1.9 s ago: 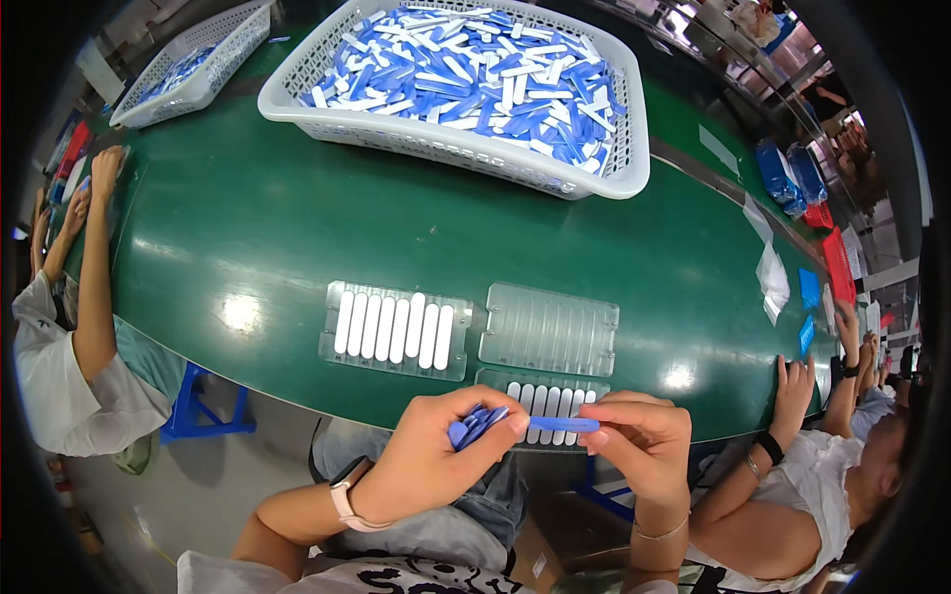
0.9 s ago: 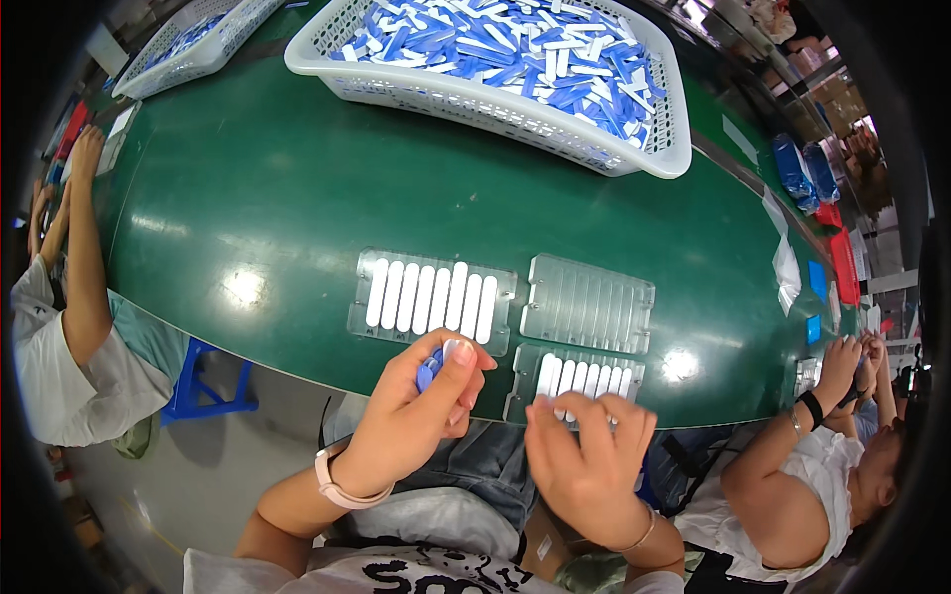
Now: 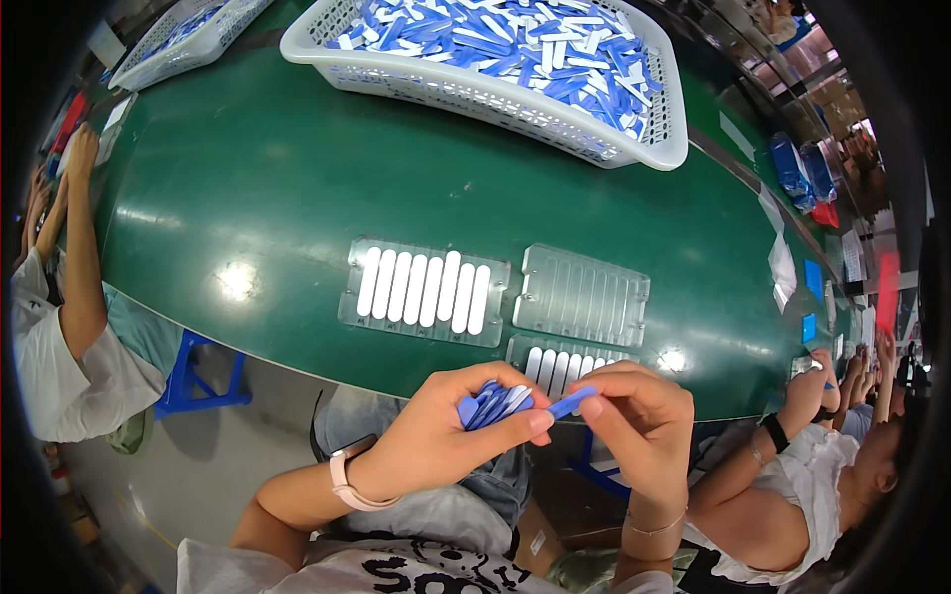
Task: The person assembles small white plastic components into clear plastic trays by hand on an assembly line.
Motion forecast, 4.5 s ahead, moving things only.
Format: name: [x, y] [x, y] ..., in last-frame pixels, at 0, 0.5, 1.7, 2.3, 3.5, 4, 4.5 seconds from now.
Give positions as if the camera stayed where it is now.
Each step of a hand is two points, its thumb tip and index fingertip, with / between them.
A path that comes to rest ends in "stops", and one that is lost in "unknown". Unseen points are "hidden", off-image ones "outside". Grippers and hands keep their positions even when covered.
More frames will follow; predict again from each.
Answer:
bunch of blue and white plastic strips: [492, 405] [505, 382] [502, 378] [517, 406] [462, 384] [450, 390] [450, 386]
blue and white plastic strip: [569, 402] [628, 312] [625, 297] stops
blue and white plastic strip: hidden hidden [624, 321] [618, 298] [618, 298] [624, 318] [623, 307]
blue and white plastic strip: hidden hidden hidden [563, 389] [601, 295] stops
left hand: [550, 423]/[544, 407] [538, 391]/[560, 367] [526, 386]/[545, 348] [554, 410]/[566, 383] [468, 393]/[515, 355] [455, 400]/[499, 363] [454, 396]/[498, 358]
right hand: [577, 407]/[576, 389] [629, 312]/[646, 292] [644, 343]/[636, 315] [565, 411]/[573, 379] [587, 337]/[608, 320] [636, 337]/[646, 308] [643, 336]/[624, 316]

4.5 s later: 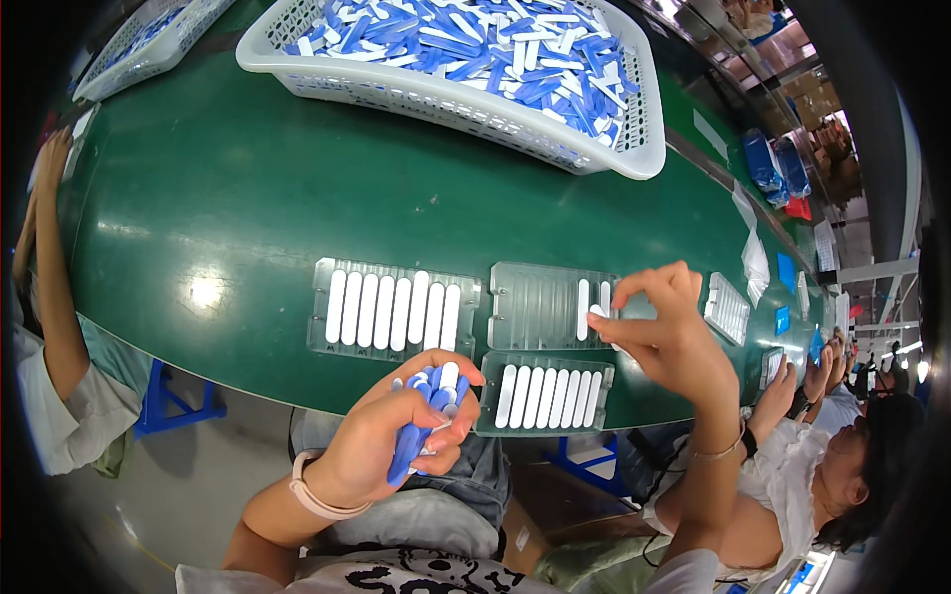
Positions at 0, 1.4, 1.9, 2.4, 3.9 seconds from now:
bunch of blue and white plastic strips: [426, 408] [385, 435] [385, 415] [404, 403] [458, 400]
blue and white plastic strip: hidden hidden hidden [503, 484] [575, 279]
left hand: [432, 419]/[473, 377] [410, 413]/[428, 405] [404, 382]/[428, 373] [410, 355]/[432, 334] [493, 401]/[511, 402]
right hand: [618, 342]/[598, 325] [450, 397]/[436, 349] [458, 392]/[447, 334] [458, 488]/[435, 465] [593, 298]/[602, 282]

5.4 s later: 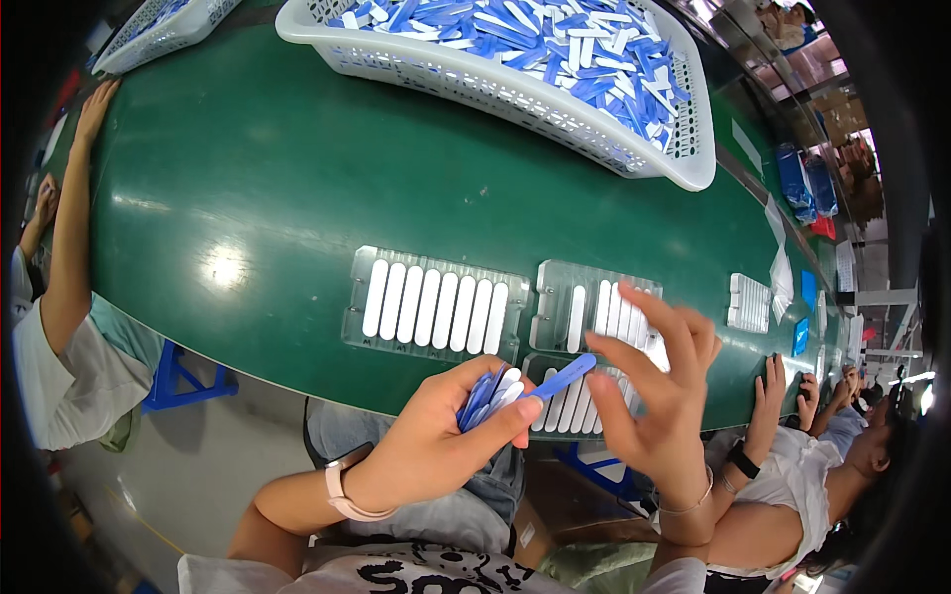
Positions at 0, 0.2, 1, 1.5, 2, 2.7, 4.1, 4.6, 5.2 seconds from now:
bunch of blue and white plastic strips: [492, 398] [503, 397] [498, 391] [503, 396] [495, 392] [325, 365] [314, 317] [350, 264] [384, 261]
clear slotted plastic tray: [435, 306] [435, 306] [435, 306] [435, 306] [435, 306] [435, 306] [432, 304] [456, 268] [492, 264]
clear slotted plastic tray: [596, 310] [596, 310] [596, 310] [596, 310] [596, 310] [596, 310] [596, 310] [609, 311] [630, 306]
clear slotted plastic tray: [580, 398] [580, 398] [580, 398] [580, 398] [580, 398] [580, 398] [592, 405] [683, 339] [746, 360]
blue and white plastic strip: [543, 400] [543, 400] [543, 400] [543, 400] [543, 400] [543, 400] [562, 396] [673, 337] hidden
blue and white plastic strip: [563, 377] [589, 379] [590, 310] [594, 312] [594, 312] [594, 312] [594, 312] [603, 308] hidden
blue and white plastic strip: hidden hidden hidden hidden [542, 382] [563, 300] [563, 300] [569, 302] [603, 299]
left hand: [541, 403]/[530, 407] [551, 405]/[549, 401] [516, 402]/[539, 347] [520, 414]/[535, 356] [512, 411]/[530, 363] [341, 355]/[352, 377] [361, 351]/[332, 252] [389, 320]/[370, 205] [423, 323]/[409, 201]
right hand: [596, 384]/[602, 349] [588, 394]/[603, 375] [591, 357]/[599, 332] [575, 389]/[595, 328] [587, 372]/[589, 361] [565, 363]/[590, 334] [586, 449]/[644, 369] [690, 382]/[724, 308] [602, 366]/[626, 303]

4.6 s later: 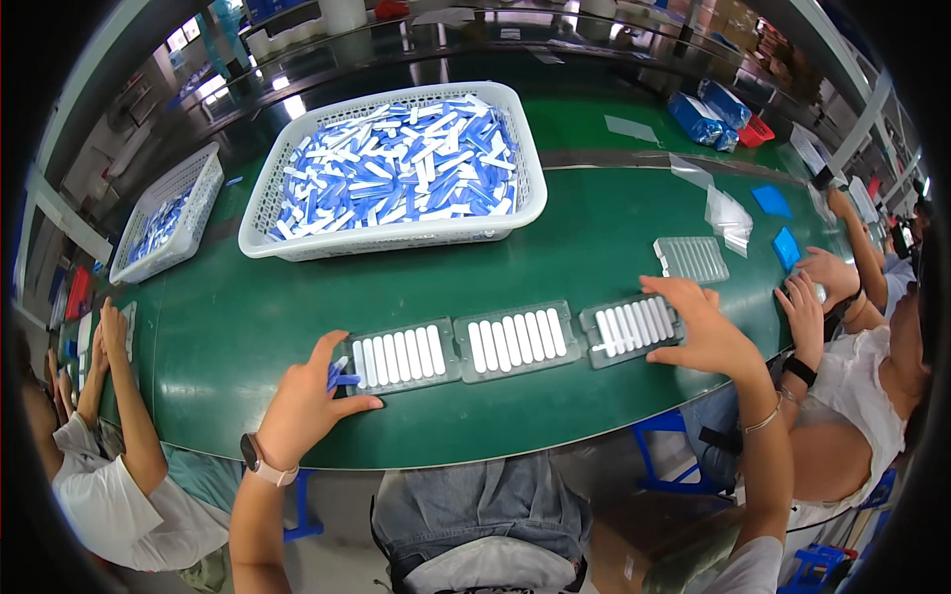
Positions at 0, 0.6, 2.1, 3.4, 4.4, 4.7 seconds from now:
bunch of blue and white plastic strips: [340, 377] [359, 368] [482, 381] [416, 446] [403, 464] [401, 446]
clear slotted plastic tray: [400, 356] [420, 346] [525, 350] stops
clear slotted plastic tray: [517, 340] [528, 329] [660, 301] [598, 324] stops
clear slotted plastic tray: [632, 328] [700, 312] stops
clear slotted plastic tray: [691, 260] [691, 260] [541, 289] [428, 397] stops
blue and white plastic strip: [477, 347] [496, 335] hidden hidden hidden hidden
blue and white plastic strip: hidden hidden hidden [461, 454] [464, 384] [464, 384]
blue and white plastic strip: hidden hidden hidden hidden [450, 463] [465, 384]
left hand: [377, 405]/[340, 338] [399, 400]/[362, 326] [510, 416]/[476, 333] [436, 454]/[447, 457] [435, 474]/[443, 456] [409, 444]/[441, 420]
right hand: [655, 360]/[650, 281] [536, 383]/[536, 328] [558, 333]/[562, 231] [467, 461]/[452, 443] [457, 462]/[431, 448] [467, 364]/[463, 358]

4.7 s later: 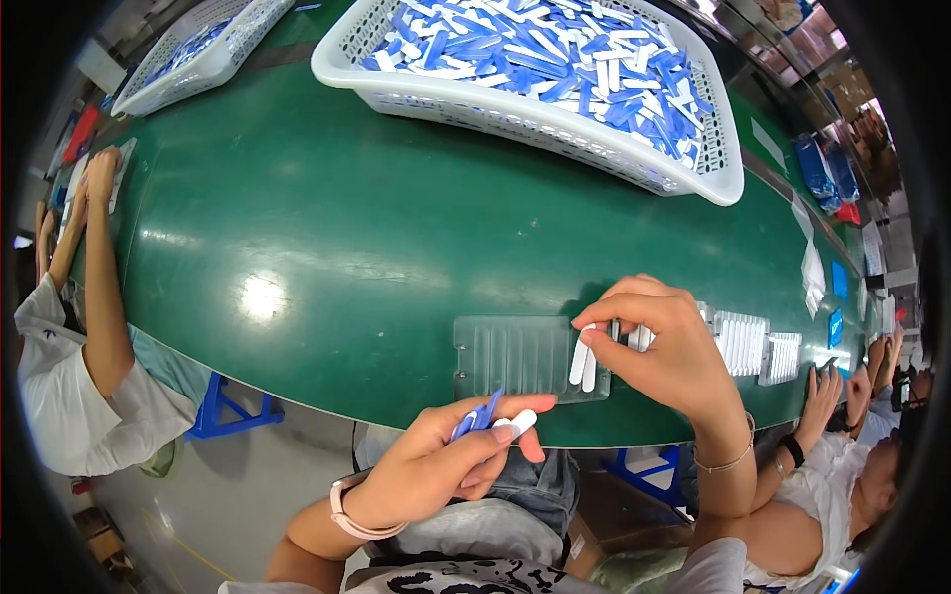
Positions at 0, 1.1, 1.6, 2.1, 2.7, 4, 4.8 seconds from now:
bunch of blue and white plastic strips: [490, 420] [488, 425] [472, 424] [465, 424] [446, 418] [447, 431] [456, 439]
clear slotted plastic tray: [532, 359] [532, 359] [532, 359] [532, 359] [532, 359] [530, 375] [521, 376]
blue and white plastic strip: [581, 353] [578, 349] [578, 349] [578, 349] [578, 349] [573, 364] [563, 369]
blue and white plastic strip: hidden [554, 428] [564, 356] [562, 355] [562, 355] [557, 368] [547, 373]
blue and white plastic strip: hidden hidden hidden [565, 359] [543, 359] [542, 374] [533, 376]
blue and white plastic strip: hidden hidden hidden [515, 424] [505, 416] [526, 378] [516, 380]
left hand: [512, 425]/[548, 395] [514, 423]/[529, 443] [503, 418]/[489, 433] [497, 412]/[504, 431] [479, 414]/[497, 409] [476, 435]/[495, 419] [499, 447]/[499, 434]
right hand: [599, 334]/[596, 324] [582, 433]/[573, 412] [572, 345]/[580, 319] [595, 344]/[605, 336] [561, 356]/[570, 313] [579, 360]/[574, 323] [519, 450]/[510, 413]

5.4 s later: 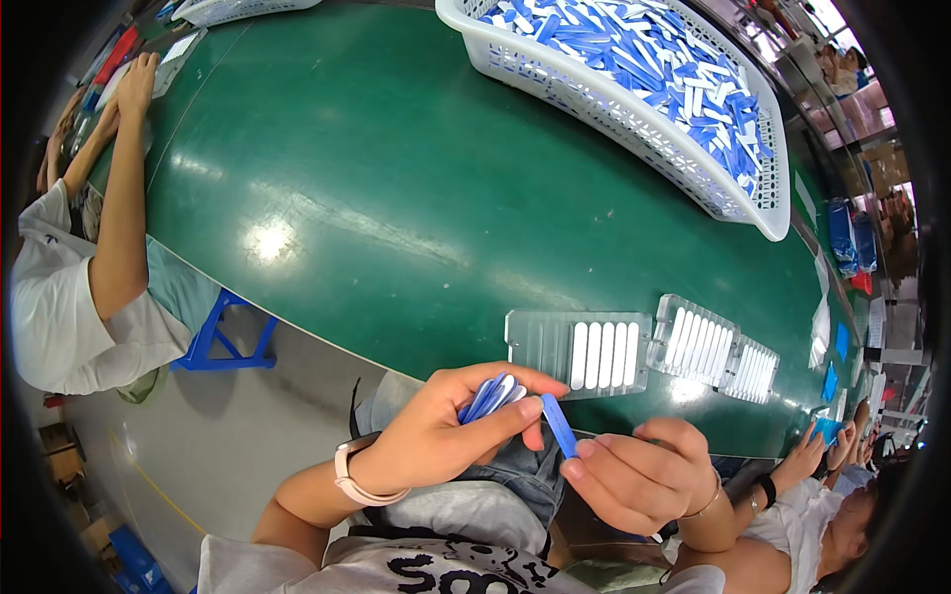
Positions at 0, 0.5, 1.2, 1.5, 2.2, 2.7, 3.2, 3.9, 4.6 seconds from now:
bunch of blue and white plastic strips: [490, 398] [475, 388] [504, 424] [508, 431] [487, 409] [471, 397] [525, 413] [464, 420] [493, 355]
clear slotted plastic tray: [576, 353] [576, 353] [576, 353] [576, 353] [576, 353] [576, 353] [576, 353] [594, 355] [727, 320]
blue and white plastic strip: [560, 428] [566, 355] [566, 358] [566, 358] [566, 358] hidden hidden hidden hidden
blue and white plastic strip: hidden hidden [533, 384] [532, 372] [540, 356] [535, 337] [564, 340] hidden hidden
blue and white plastic strip: hidden hidden hidden hidden hidden [523, 402] [543, 342] [538, 345] hidden
left hand: [537, 405]/[555, 399] [477, 414]/[518, 358] [529, 409]/[553, 422] [528, 392]/[547, 425] [518, 422]/[533, 402] [517, 408]/[509, 410] [506, 419]/[536, 362] [480, 420]/[501, 369] [507, 326]/[494, 390]
right hand: [585, 458]/[576, 468] [567, 342]/[575, 323] [569, 376]/[569, 362] [580, 385]/[572, 372] [547, 343]/[564, 305] [524, 424]/[512, 398] [582, 379]/[573, 356] [577, 402]/[609, 290] [700, 341]/[729, 285]

